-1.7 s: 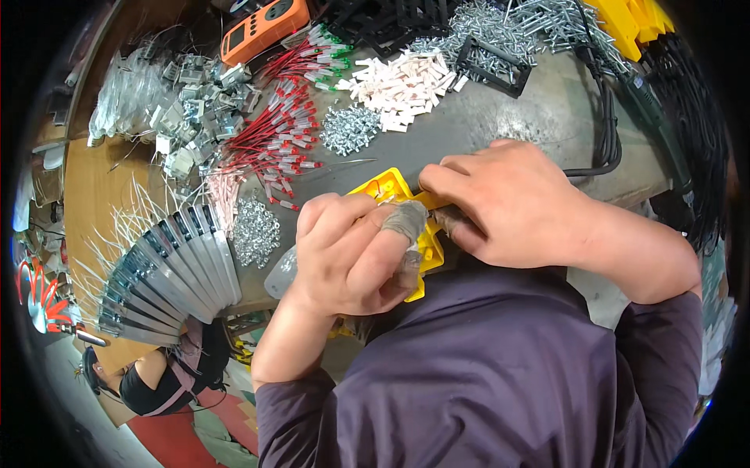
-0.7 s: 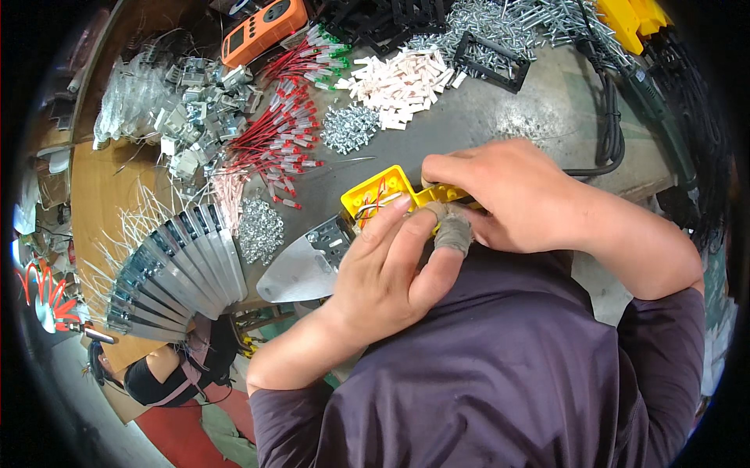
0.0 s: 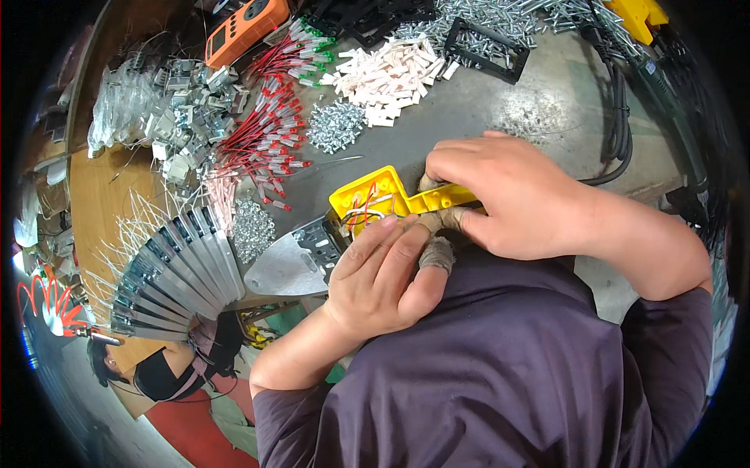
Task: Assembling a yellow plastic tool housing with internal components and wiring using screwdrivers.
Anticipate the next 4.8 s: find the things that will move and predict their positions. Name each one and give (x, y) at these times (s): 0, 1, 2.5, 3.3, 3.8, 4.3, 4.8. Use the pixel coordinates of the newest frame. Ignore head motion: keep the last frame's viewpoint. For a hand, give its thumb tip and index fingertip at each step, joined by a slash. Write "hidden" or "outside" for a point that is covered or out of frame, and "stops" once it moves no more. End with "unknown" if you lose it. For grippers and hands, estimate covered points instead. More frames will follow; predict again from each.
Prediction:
yellow housing half with metal blade: (352, 216) (352, 214) (361, 221) (372, 220) stops
black power cord: (619, 150) (617, 147) (616, 108) (612, 167) (617, 100) (608, 82) (604, 169)
left hand: (429, 258)/(429, 262) (429, 257)/(432, 255) (446, 264)/(461, 252) (454, 269)/(472, 242) (454, 265)/(466, 245) (456, 266)/(467, 246) (457, 260)/(472, 238)
right hand: (463, 211)/(447, 186) (462, 204)/(441, 185) (547, 180)/(522, 160) (524, 171)/(512, 156) (562, 182)/(548, 169) (534, 176)/(519, 157) (530, 168)/(513, 150)

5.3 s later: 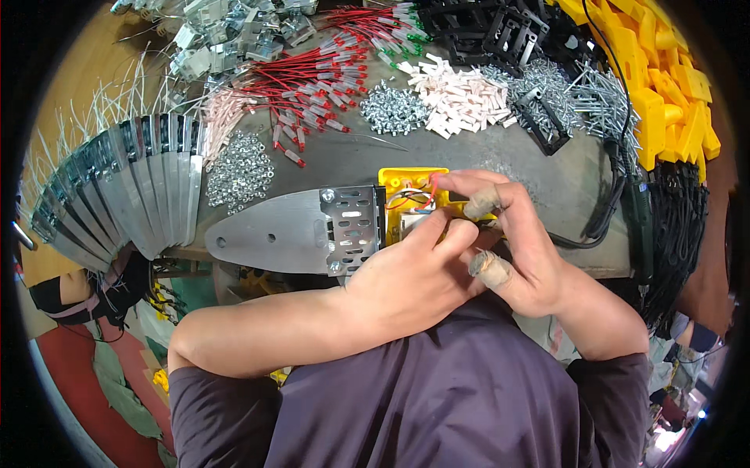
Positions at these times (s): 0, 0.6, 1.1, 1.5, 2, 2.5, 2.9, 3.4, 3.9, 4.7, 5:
black power cord: (600, 222) (597, 221) (596, 221) (604, 224) (617, 237) (606, 219) (567, 222) (518, 226) (608, 191) (615, 168) (611, 172)
yellow housing cover with handle: hidden hidden hidden hidden (705, 154) (712, 138) (650, 212) (610, 252) (534, 224) (515, 227) (515, 199)
left hand: (450, 284)/(457, 263) (455, 285)/(469, 259) (453, 285)/(468, 261) (441, 288)/(455, 260) (445, 274)/(466, 260) (456, 273)/(471, 260) stops
right hand: (466, 256)/(468, 189) (448, 259)/(451, 186) (431, 255)/(415, 194) (425, 263)/(426, 199) (695, 159)/(702, 148) unknown

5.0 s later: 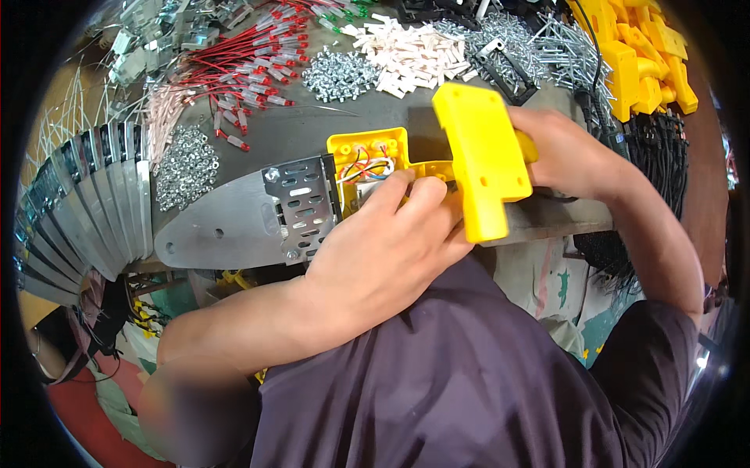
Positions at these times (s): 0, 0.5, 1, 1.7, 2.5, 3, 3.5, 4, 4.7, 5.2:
yellow housing half with metal blade: (343, 187) (346, 188) (380, 210) (328, 223) (335, 231) (347, 231) (374, 212) stops
black power cord: (592, 123) (502, 186) (582, 198) stops
yellow housing cover with handle: (486, 158) (609, 182) (449, 205) (400, 208) (406, 202) (424, 199) (436, 198) stops
black rectangular plastic frame: (504, 71) (504, 71) (504, 71) (504, 71) (464, 87) outside hidden hidden hidden hidden
left hand: (425, 248)/(450, 227) (434, 247)/(450, 228) (369, 192)/(379, 141) (353, 229)/(334, 141) (360, 197)/(338, 110) (384, 195)/(367, 114) (416, 144)/(414, 91) (465, 76)/(493, 53) (457, 71)/(490, 49) (430, 30)/(467, 3)
right hand: (506, 172)/(484, 126) (564, 178)/(540, 129) (457, 226)/(462, 156) (438, 211)/(431, 164) (469, 134)/(486, 92) (479, 11)/outside (537, 89)/(532, 74) (547, 109)/(541, 82) (547, 86)/(543, 61) (551, 93)/(554, 57)

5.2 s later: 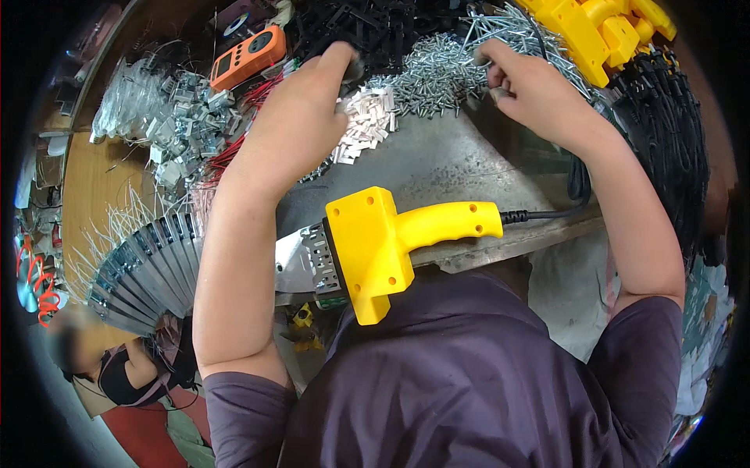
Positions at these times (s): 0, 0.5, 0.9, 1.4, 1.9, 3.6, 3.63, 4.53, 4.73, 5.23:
left hand: (346, 103)/(360, 64) (395, 121)/(411, 88) (354, 123)/(337, 96) (330, 206)/(330, 163) (338, 214)/(336, 171) (407, 102)/(411, 71) (410, 106)/(413, 74) (407, 143)/(414, 100) (344, 235)/(345, 196) (350, 294)/(346, 269)
right hand: (498, 94)/(481, 58) (478, 191)/(456, 151) (422, 208)/(391, 171) (395, 187)/(356, 170) (418, 280)/(389, 264) (461, 117)/(437, 104) (464, 119)/(440, 106) (495, 239)/(472, 201) (483, 244)/(480, 207) (485, 242)/(491, 228)

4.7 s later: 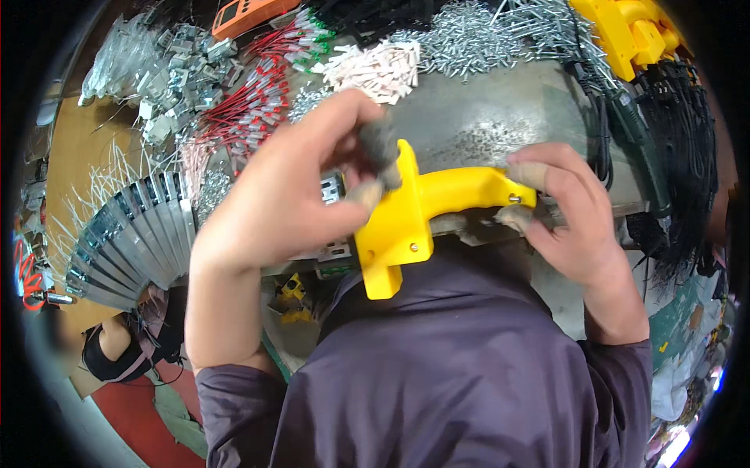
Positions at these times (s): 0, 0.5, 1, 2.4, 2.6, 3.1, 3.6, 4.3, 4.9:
yellow housing half with metal blade: (342, 240) (342, 240) (342, 240) (342, 240) (342, 240) (342, 240) (339, 217) (342, 220) (347, 226)
yellow housing cover with handle: (408, 211) (408, 211) (408, 211) (408, 211) (408, 211) (408, 211) (408, 208) (412, 204) (416, 197)
long silver screw: hidden hidden hidden (442, 105) (440, 122) (454, 133) (459, 136) hidden hidden
long silver screw: hidden hidden hidden hidden (542, 27) (495, 233) (470, 233) (472, 226) hidden
left hand: (366, 188)/(374, 142) (365, 258)/(365, 228) (369, 260)/(371, 226) (437, 87)/(451, 38) (432, 120)/(462, 71) (447, 138)/(479, 82) (451, 142)/(488, 92) (459, 163)/(447, 159) (376, 220)/(403, 130)
right hand: (513, 215)/(522, 172) (515, 214)/(527, 197) (549, 29)/(543, 6) (514, 15)/(503, 8) (535, 51)/(529, 39) (507, 236)/(512, 218) (504, 251)/(503, 230) (507, 231)/(502, 211) (452, 300)/(439, 231)

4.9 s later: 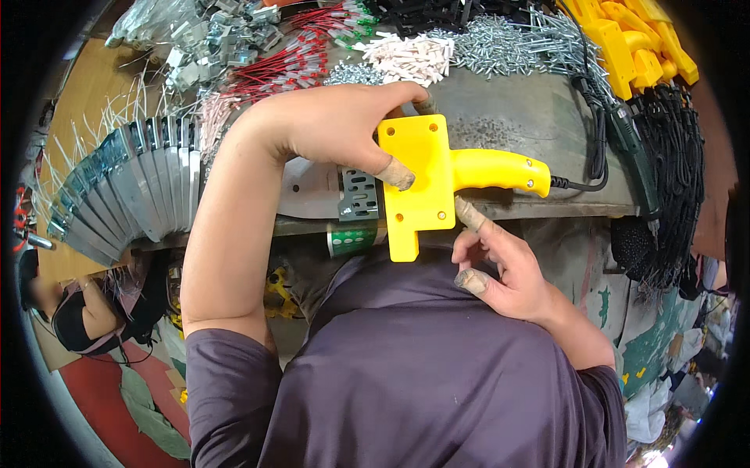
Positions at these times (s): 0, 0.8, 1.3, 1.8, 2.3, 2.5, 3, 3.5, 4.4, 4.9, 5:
yellow housing half with metal blade: (367, 193) (362, 184) (365, 185) (368, 183) (367, 186) (369, 184) (371, 190) (379, 165) (379, 163) (376, 167) (371, 168)
yellow housing cover with handle: (434, 175) (429, 164) (433, 166) (435, 165) (433, 165) (433, 164) (434, 165) (435, 134) (430, 133) (425, 133) (417, 133)
dark green electric screwdriver: (633, 158) (664, 150) (647, 157) (645, 155) (634, 123) (627, 120) (634, 109) (616, 160) (436, 324) (365, 281) (306, 240)
left hand: (398, 188)/(429, 113) (406, 156)/(390, 90) (415, 153)/(390, 90) (416, 149)/(395, 90) (409, 150)/(393, 92) (412, 148)/(394, 89) (405, 153)/(383, 98) (418, 123)/(390, 77) (423, 119)/(390, 76) (427, 121)/(397, 82) (418, 120)/(391, 84)
right hand: (460, 280)/(455, 207) (652, 162)/(664, 143) (675, 166)/(627, 149) (623, 240)/(622, 128) (651, 224)/(625, 131) (659, 221)/(623, 136) (668, 177)/(591, 99) (455, 252)/(473, 132) (453, 254)/(410, 171) (381, 238)/(351, 201) (346, 259)/(323, 168)

